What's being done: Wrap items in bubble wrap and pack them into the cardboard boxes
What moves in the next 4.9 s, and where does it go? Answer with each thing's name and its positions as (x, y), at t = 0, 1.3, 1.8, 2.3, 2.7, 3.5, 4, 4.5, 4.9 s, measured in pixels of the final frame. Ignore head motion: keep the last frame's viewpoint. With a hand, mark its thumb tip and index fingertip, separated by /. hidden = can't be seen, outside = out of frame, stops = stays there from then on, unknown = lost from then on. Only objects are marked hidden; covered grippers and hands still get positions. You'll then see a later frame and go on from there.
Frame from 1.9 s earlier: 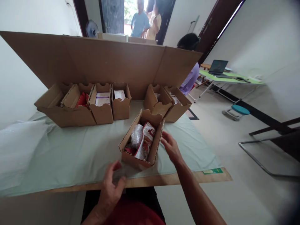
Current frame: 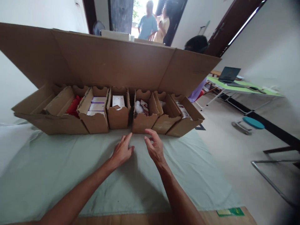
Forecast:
cardboard box with white carton: (119, 109) (141, 179) (125, 160) (136, 136) (139, 131) stops
clear bubble wrap sheet: hidden hidden hidden hidden hidden outside (7, 170) (82, 182) (98, 179)
left hand: (131, 145)/(131, 133) (113, 196)/(113, 175) (102, 177)/(101, 163) (116, 147)/(115, 135) (98, 154)/(93, 139) outside (41, 174)/(52, 167) (111, 177)/(112, 171) (86, 185)/(89, 179)
right hand: (145, 135)/(143, 129) (159, 214)/(161, 203) (147, 180)/(148, 164) (150, 153)/(151, 147) (152, 162)/(160, 149) (149, 179)/(151, 169) (149, 179)/(151, 171) (116, 196)/(124, 172) (122, 174)/(119, 164)

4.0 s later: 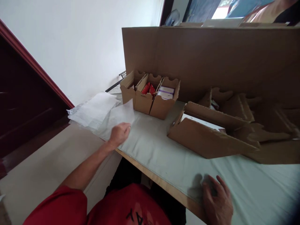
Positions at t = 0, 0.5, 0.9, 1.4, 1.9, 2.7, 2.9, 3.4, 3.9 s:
clear bubble wrap sheet: (120, 117) (149, 145) (156, 151) (165, 159) (164, 156) stops
clear bubble wrap sheet: hidden hidden hidden (100, 105) (100, 105) (98, 105) (99, 106) (100, 107) (119, 102)
left hand: (128, 128)/(131, 128) (170, 156)/(169, 153) (146, 150)/(148, 148) (147, 150)/(147, 147) (106, 113)/(104, 111) (105, 113)/(105, 111) (103, 110)/(104, 111) (101, 105)/(100, 107) (112, 115)/(117, 114)
right hand: (205, 182)/(206, 177) (174, 171)/(179, 160) (176, 160)/(172, 152) (188, 154)/(188, 149) (190, 154)/(189, 151) (190, 154)/(189, 150) (190, 154)/(189, 150) (190, 155)/(188, 151) (178, 154)/(177, 148)

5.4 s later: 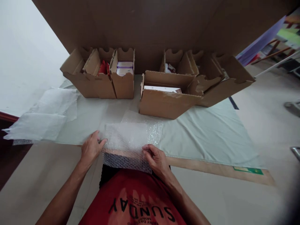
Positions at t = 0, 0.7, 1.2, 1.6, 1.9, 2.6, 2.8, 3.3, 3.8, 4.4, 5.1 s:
clear bubble wrap sheet: (127, 146) (140, 134) (140, 131) (142, 132) (141, 135) (139, 135) (140, 136) (139, 136) (139, 137) (139, 135) (143, 134)
left hand: (103, 138)/(100, 133) (118, 120)/(119, 121) (122, 120)/(122, 117) (122, 124)/(122, 120) (120, 128)/(120, 122) (128, 156)/(133, 143) (127, 155)/(133, 144) (125, 151)/(130, 148) (126, 153)/(130, 148) (129, 151)/(133, 146) (124, 142)/(126, 136)
right hand: (144, 151)/(142, 151) (156, 144)/(158, 152) (159, 142)/(161, 147) (160, 135)/(163, 137) (162, 138)/(163, 137) (154, 159)/(150, 147) (155, 155)/(150, 148) (154, 158)/(152, 154) (157, 160)/(153, 157) (157, 151)/(156, 154) (162, 142)/(163, 147)

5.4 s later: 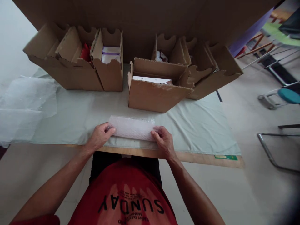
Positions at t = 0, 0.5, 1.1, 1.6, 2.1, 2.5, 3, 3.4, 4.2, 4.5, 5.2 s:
clear bubble wrap sheet: (133, 128) (133, 127) (131, 127) (132, 126) (125, 125) (124, 125) (124, 125) (123, 126) (124, 123) (124, 121) (125, 120)
left hand: (115, 129)/(114, 131) (113, 128)/(112, 128) (112, 126)/(110, 118) (136, 139)/(138, 130) (125, 129)/(125, 129) (122, 131)/(125, 129) (120, 131)/(124, 130) (120, 149)/(127, 136) (119, 140)/(124, 136) (118, 129)/(118, 132) (118, 129)/(122, 122)
right hand: (152, 131)/(152, 130) (152, 130)/(156, 122) (151, 129)/(156, 119) (152, 130)/(155, 122) (140, 147)/(140, 135) (143, 133)/(141, 128) (138, 134)/(140, 133) (137, 135)/(137, 132) (131, 136)/(129, 134) (131, 128)/(132, 131) (132, 128)/(131, 119)

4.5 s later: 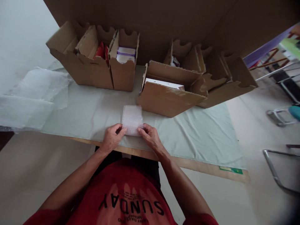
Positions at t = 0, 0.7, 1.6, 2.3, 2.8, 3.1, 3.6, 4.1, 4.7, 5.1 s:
clear bubble wrap sheet: (132, 121) (133, 120) (132, 129) (132, 125) (134, 132) (134, 136) (145, 142) (158, 134) (208, 83) (196, 82)
left hand: (125, 128)/(124, 131) (125, 128)/(129, 122) (127, 136)/(127, 134) (126, 122)/(125, 119) (129, 128)/(125, 117) (134, 134)/(133, 131) (141, 145)/(142, 139) (150, 140)/(150, 132) (137, 133)/(138, 131) (137, 133)/(139, 132)
right hand: (139, 128)/(139, 132) (138, 129)/(138, 120) (137, 139)/(133, 131) (137, 123)/(136, 115) (138, 131)/(140, 130) (139, 139)/(143, 135) (149, 140)/(151, 140) (172, 132)/(174, 131) (213, 85)/(218, 84) (195, 83)/(202, 80)

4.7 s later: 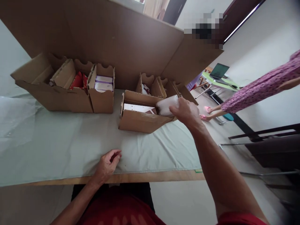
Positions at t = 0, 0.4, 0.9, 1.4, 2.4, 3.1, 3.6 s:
cardboard box with white carton: (142, 113) (142, 113) (142, 113) (142, 113) (142, 113) (159, 119) (149, 120)
clear bubble wrap sheet: (168, 106) (161, 105) (160, 109) (159, 110) (158, 112) (177, 114) (171, 116)
left hand: (119, 155)/(121, 153) (120, 156)/(122, 154) (121, 157)/(123, 156) (124, 160)/(127, 159) (126, 129)/(119, 114) (129, 131)/(123, 117) (121, 140)/(116, 124)
right hand: (171, 107)/(174, 105) (160, 105)/(164, 102) (159, 106)/(160, 102) unknown

